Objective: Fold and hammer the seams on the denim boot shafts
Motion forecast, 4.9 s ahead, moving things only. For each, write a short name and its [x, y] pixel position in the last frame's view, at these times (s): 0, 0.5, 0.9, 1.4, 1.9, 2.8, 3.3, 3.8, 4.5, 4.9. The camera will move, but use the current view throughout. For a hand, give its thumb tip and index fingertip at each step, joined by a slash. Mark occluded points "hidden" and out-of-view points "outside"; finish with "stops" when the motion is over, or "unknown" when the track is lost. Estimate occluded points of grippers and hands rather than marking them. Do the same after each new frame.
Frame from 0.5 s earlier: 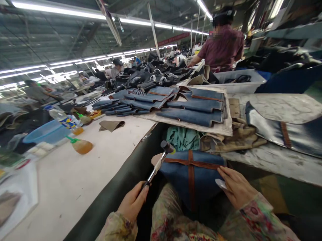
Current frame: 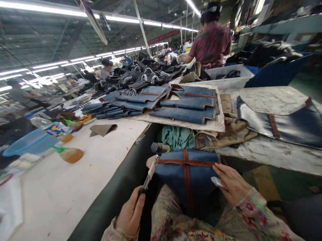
black-handled mallet: [150, 175] [167, 182] [175, 183] [165, 169] [187, 180] [153, 177] [106, 164] [95, 171] stops
denim boot shaft with brown trim: [187, 174] [188, 174] [188, 175] [187, 171] [188, 171] [187, 174] [188, 171] [188, 172] [183, 164] [186, 167]
small whitish seam tool: [216, 181] [217, 182] [218, 183] [217, 181] [217, 186] [217, 183] [173, 174] [170, 175] [169, 175] [177, 181]
left hand: [145, 196]/[147, 190] [158, 196]/[160, 193] [161, 196]/[163, 190] [161, 189]/[162, 184] [177, 190]/[179, 187] [144, 194]/[146, 189] [100, 174]/[100, 171] [109, 190]/[112, 180] [166, 165]/[170, 160] [167, 167]/[171, 160]
right hand: [220, 181]/[212, 167] [221, 181]/[213, 168] [221, 182]/[213, 168] [223, 182]/[215, 167] [223, 182]/[214, 169] [224, 184]/[213, 170] [182, 176]/[172, 161] [177, 172]/[172, 164] [172, 165]/[169, 162] [186, 180]/[175, 168]

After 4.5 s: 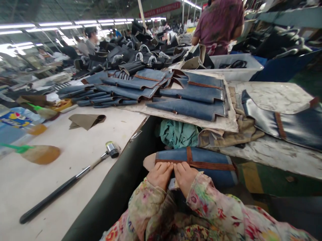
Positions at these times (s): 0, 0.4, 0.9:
small whitish seam tool: [174, 183] [184, 192] [196, 185]
left hand: [171, 172]/[175, 165] [171, 174]/[176, 165] [192, 178]/[196, 169]
right hand: [178, 171]/[173, 167] [195, 190]/[181, 175] [204, 184]/[194, 172]

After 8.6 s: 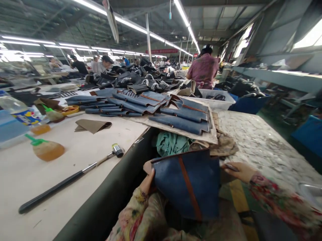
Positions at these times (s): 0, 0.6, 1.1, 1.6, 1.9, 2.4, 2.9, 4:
denim boot shaft with brown trim: [187, 184] [185, 186] [183, 179] [183, 178] [182, 176] [184, 175] [182, 174] [184, 185]
small whitish seam tool: [231, 167] [224, 184] [225, 196] [229, 185] [236, 174] [216, 166] [202, 166] [187, 168]
left hand: [153, 167]/[155, 167] [155, 171]/[153, 161] [199, 175]/[204, 167] [206, 175]/[209, 169] [213, 176]/[215, 169] [208, 175]/[211, 168] [195, 172]/[199, 166] [177, 174]/[179, 165]
right hand: [226, 165]/[223, 167] [219, 182]/[215, 177] [223, 195]/[217, 179] [221, 182]/[215, 173] [228, 171]/[221, 165] [222, 173]/[215, 163] [206, 172]/[199, 165] [190, 170]/[186, 169]

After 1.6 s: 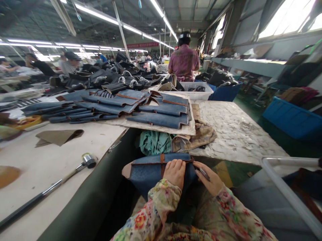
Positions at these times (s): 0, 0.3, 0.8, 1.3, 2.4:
denim boot shaft with brown trim: [162, 177] [162, 174] [162, 173] [161, 173] [162, 184]
small whitish seam tool: [204, 174] [211, 162] [192, 158] [179, 161] [165, 166]
left hand: [183, 169]/[186, 162] [190, 168]/[192, 161] [186, 168]/[188, 160] [174, 168]/[177, 161] [155, 174]/[156, 164]
right hand: [197, 172]/[192, 165] [203, 161]/[199, 156] [197, 164]/[191, 156] [183, 166]/[176, 160] [167, 168]/[164, 167]

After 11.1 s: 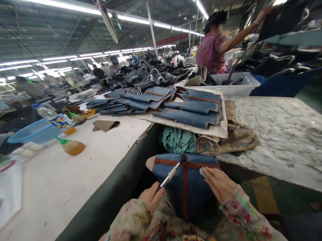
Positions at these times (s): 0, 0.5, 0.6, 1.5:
black-handled mallet: [166, 181] [171, 180] [167, 178] [197, 176]
denim boot shaft with brown trim: [185, 182] [186, 181] [186, 181] [186, 173]
small whitish seam tool: [203, 172] [205, 173] [208, 176] [213, 184]
left hand: [163, 186]/[161, 192] [166, 191]/[165, 196] [165, 190]/[163, 197] [193, 185]/[188, 191]
right hand: [209, 179]/[202, 169] [212, 182]/[204, 171] [214, 185]/[207, 173] [221, 194]/[212, 181]

